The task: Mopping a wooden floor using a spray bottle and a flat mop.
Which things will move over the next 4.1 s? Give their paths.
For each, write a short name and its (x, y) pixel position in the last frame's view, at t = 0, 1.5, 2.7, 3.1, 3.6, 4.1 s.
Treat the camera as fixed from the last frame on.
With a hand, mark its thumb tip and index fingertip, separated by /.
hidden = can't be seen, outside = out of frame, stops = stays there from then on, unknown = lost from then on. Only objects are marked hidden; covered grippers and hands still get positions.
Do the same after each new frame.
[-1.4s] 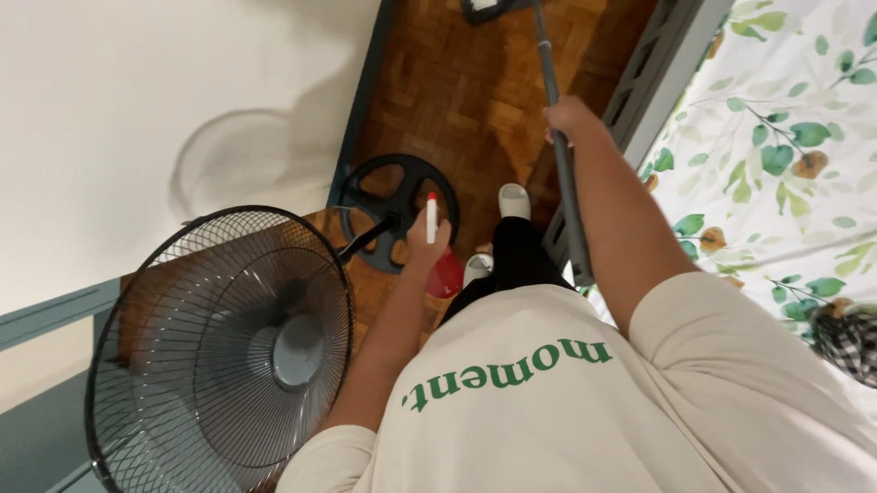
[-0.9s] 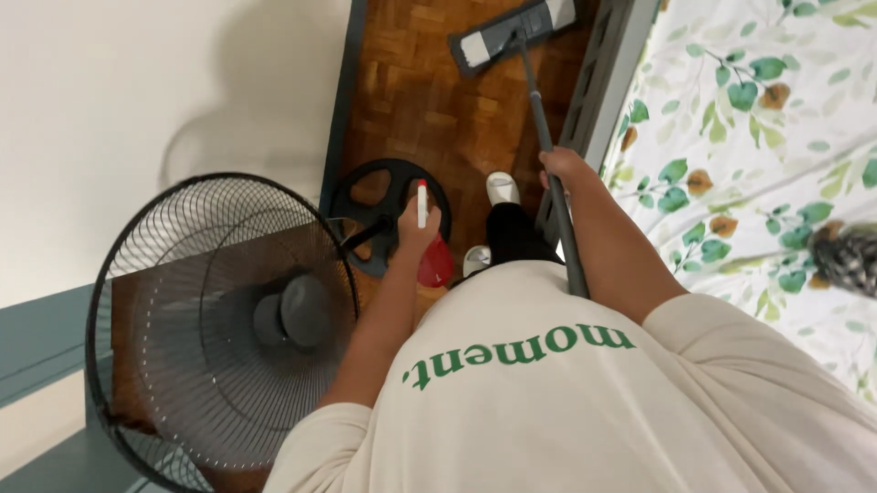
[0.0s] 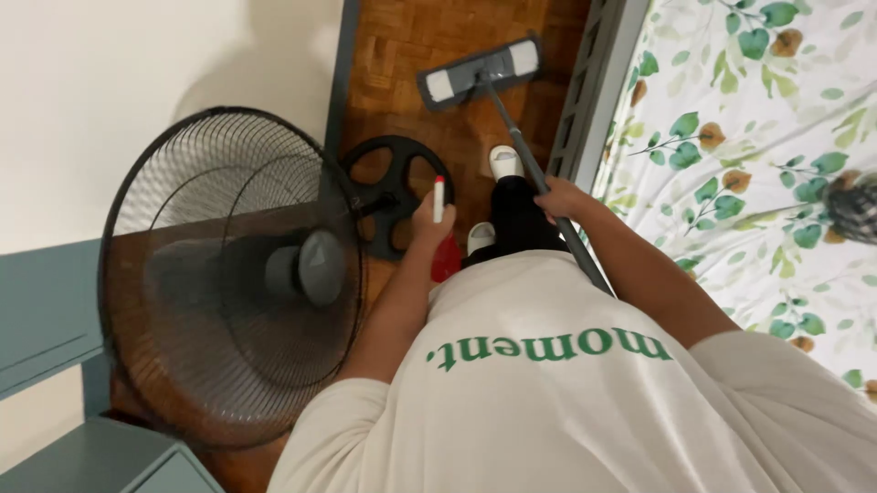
grey flat mop: (515, 134) (435, 93) (441, 137) (472, 151) (491, 181) (469, 162)
red and white spray bottle: (444, 244) (441, 265) (452, 255) (448, 257) (440, 274) (449, 263)
left hand: (451, 207)/(438, 192) (434, 228)/(419, 219) (444, 219)/(435, 210) (445, 220)/(435, 207) (443, 239)/(433, 223) (454, 227)/(442, 211)
right hand: (532, 202)/(545, 202) (486, 157)/(485, 148) (502, 176)/(494, 158) (519, 200)/(515, 177) (534, 246)/(532, 215) (499, 210)/(503, 205)

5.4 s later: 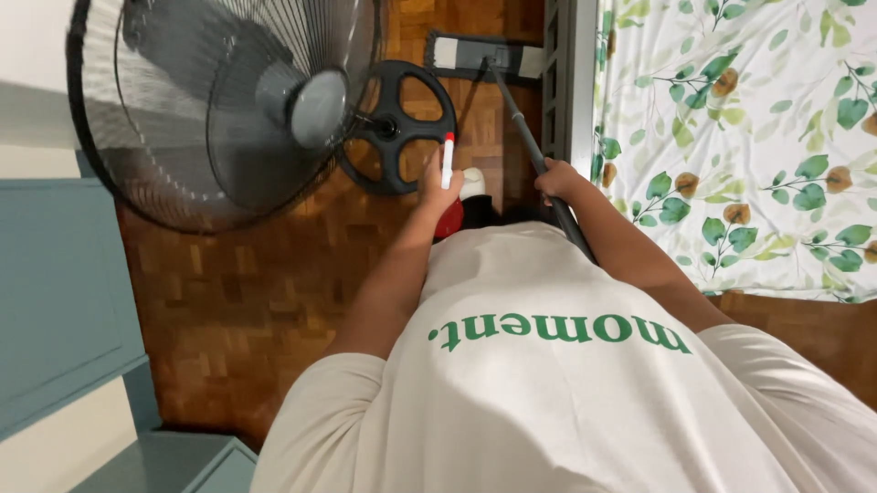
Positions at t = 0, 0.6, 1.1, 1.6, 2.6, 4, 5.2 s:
grey flat mop: (519, 119) (549, 185) (539, 221) (519, 255) (525, 233) (516, 137) outside
red and white spray bottle: (448, 205) (467, 246) (461, 272) (428, 296) (445, 278) (435, 234) (446, 186)
left hand: (462, 172)/(446, 144) (474, 211)/(462, 183) (474, 245)/(468, 218) (444, 271)/(441, 247) (463, 248)/(459, 237) (451, 205)/(446, 187) (449, 155)/(436, 138)
right hand: (536, 185)/(546, 164) (570, 250)/(568, 242) (546, 287)/(557, 267) (520, 326)/(533, 298) (535, 308)/(548, 281) (535, 202)/(537, 208) (505, 34)/(514, 33)

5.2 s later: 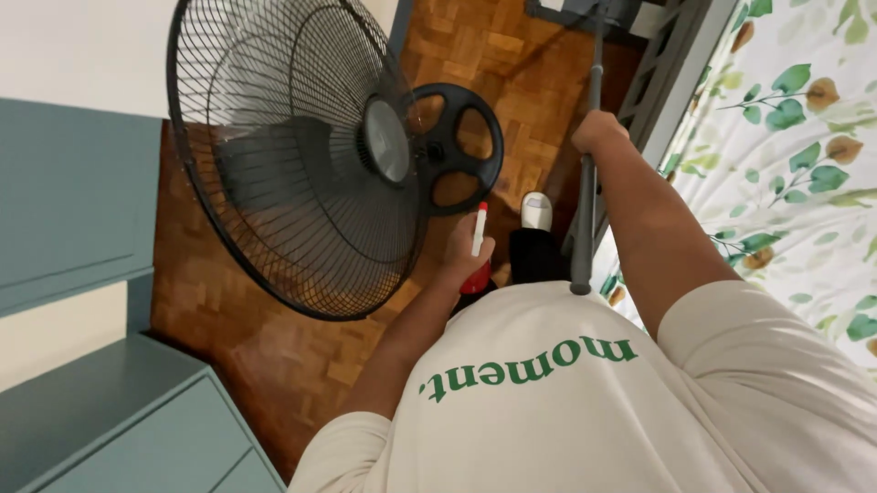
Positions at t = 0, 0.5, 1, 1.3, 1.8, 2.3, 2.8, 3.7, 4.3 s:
grey flat mop: (598, 73) (570, 138) (551, 182) (545, 162) (530, 86) (506, 95) (489, 140) (547, 230) (545, 292)
red and white spray bottle: (476, 266) (469, 279) (458, 283) (458, 274) (467, 267) (461, 289) (435, 290) (441, 310) (445, 344)
left hand: (489, 239)/(483, 216) (488, 253)/(483, 231) (480, 264)/(479, 241) (477, 254)/(476, 230) (478, 241)/(473, 222) (475, 261)/(462, 239) (451, 266)/(438, 238) (464, 293)/(463, 267) (468, 324)/(464, 303)
right hand: (585, 139)/(594, 136) (574, 215)/(586, 191) (558, 258)/(574, 241) (553, 236)/(565, 215) (542, 161)/(547, 133) (517, 176)/(523, 141) (497, 203)/(505, 187) (538, 290)/(554, 274) (533, 350)/(550, 333)

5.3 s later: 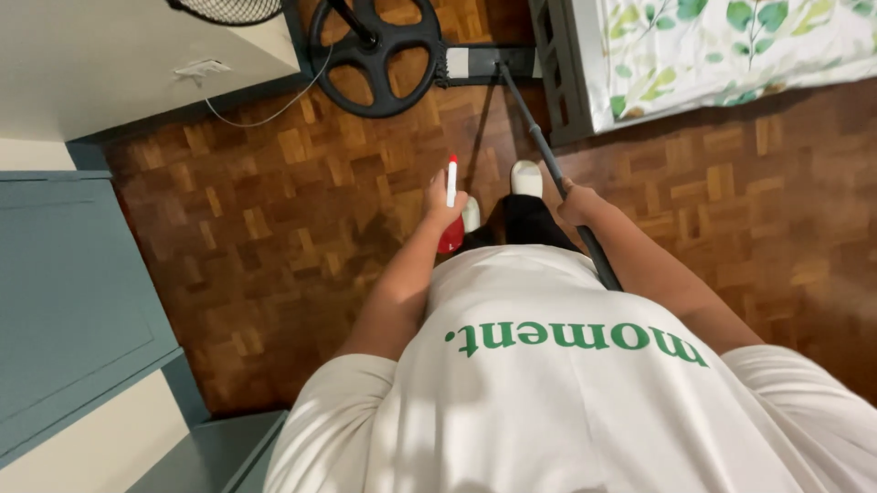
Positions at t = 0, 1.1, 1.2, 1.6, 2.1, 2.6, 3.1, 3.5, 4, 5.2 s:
grey flat mop: (534, 130) (554, 224) (554, 225) (556, 225) (543, 207) (527, 173) (517, 120) (523, 60) outside (525, 87)
red and white spray bottle: (451, 223) (490, 285) (492, 286) (490, 288) (475, 273) (446, 246) (417, 246) (425, 233) (448, 184) (424, 198)
left hand: (463, 194)/(452, 176) (501, 240)/(492, 242) (505, 240)/(494, 243) (498, 245)/(491, 243) (484, 236)/(481, 231) (458, 210)/(452, 200) (428, 218)/(425, 202) (436, 206)/(432, 190) (452, 155)/(442, 135) (429, 168)/(421, 145)
right hand: (558, 209)/(563, 179) (586, 306)/(587, 264) (588, 304)/(589, 266) (589, 299)/(590, 263) (574, 276)/(576, 248) (545, 245)/(553, 219) (525, 186)/(531, 170) (534, 127)/(536, 118) (511, 28)/(524, 37) (539, 161)/(547, 148)

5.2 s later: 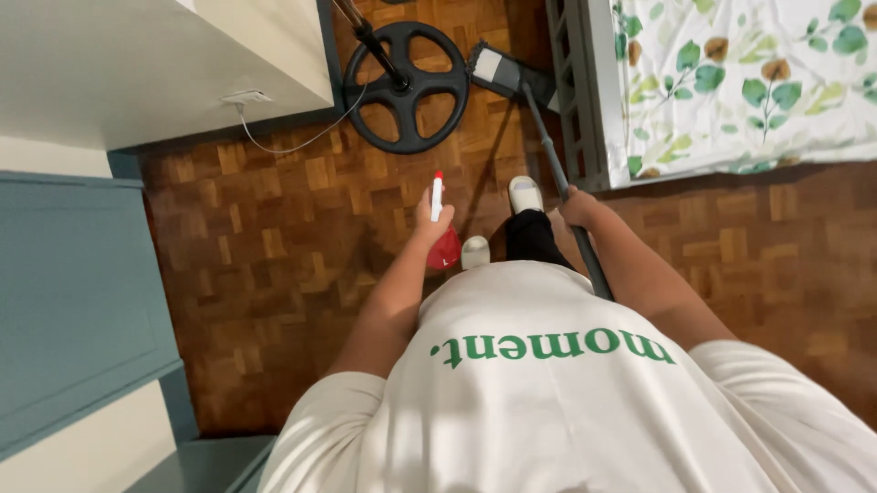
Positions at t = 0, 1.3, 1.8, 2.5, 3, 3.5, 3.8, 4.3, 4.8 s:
grey flat mop: (547, 142) (539, 70) (536, 30) (534, 125) (538, 179) (536, 244) (525, 283) (506, 345) (482, 383)
red and white spray bottle: (441, 237) (460, 210) (461, 204) (442, 241) (435, 272) (461, 320) (465, 345) (448, 396) (434, 434)
left hand: (449, 209)/(443, 187) (464, 183)/(453, 162) (464, 180)/(450, 160) (449, 215)/(437, 192) (441, 246)/(427, 223) (459, 295)/(444, 275) (465, 321)/(449, 301) (451, 368)/(441, 351) (442, 405)/(437, 395)
right hand: (556, 212)/(564, 200) (554, 147)/(550, 131) (543, 88)/(556, 82) (553, 192)/(557, 172) (554, 249)/(557, 224) (563, 309)/(561, 286) (559, 346)/(555, 324) (550, 421)/(535, 378) (516, 448)/(511, 408)

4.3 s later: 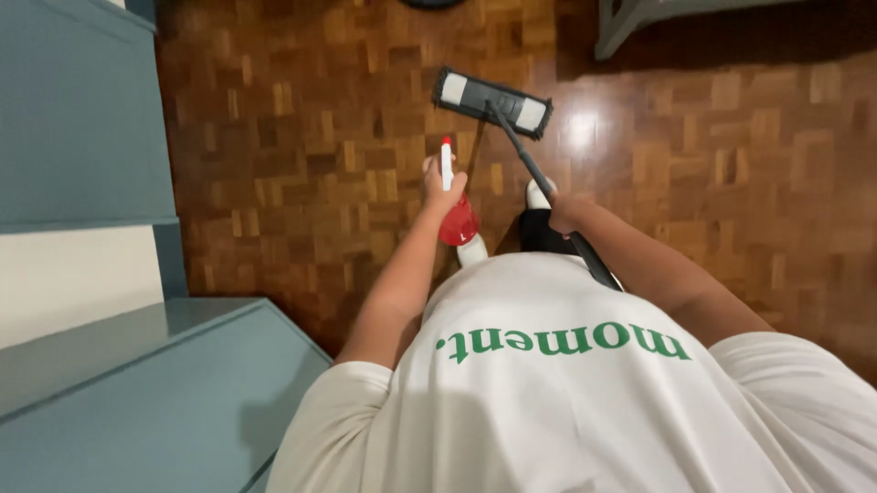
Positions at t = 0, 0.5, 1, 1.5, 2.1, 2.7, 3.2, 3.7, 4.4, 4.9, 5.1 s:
grey flat mop: (523, 155) (494, 191) (491, 188) (490, 180) (494, 179) (484, 171) (473, 119) (462, 53) (486, 49) (524, 100) (522, 97)
red and white spray bottle: (455, 210) (437, 244) (428, 255) (427, 256) (426, 257) (415, 262) (415, 256) (435, 223) (446, 212) (438, 224) (438, 225)
left hand: (462, 176)/(453, 155) (449, 209)/(444, 200) (436, 211)/(431, 211) (433, 225)/(431, 217) (430, 221)/(426, 215) (419, 227)/(419, 221) (417, 223)/(409, 213) (434, 185)/(424, 173) (451, 179)/(442, 166) (446, 192)/(441, 176) (449, 198)/(444, 181)
right hand: (563, 236)/(550, 201) (524, 260)/(521, 227) (521, 254)/(521, 227) (524, 244)/(524, 217) (526, 239)/(522, 213) (516, 229)/(515, 205) (501, 170)/(505, 158) (495, 97)/(500, 89) (517, 108)/(517, 99) (542, 165)/(544, 147) (539, 161)/(540, 139)

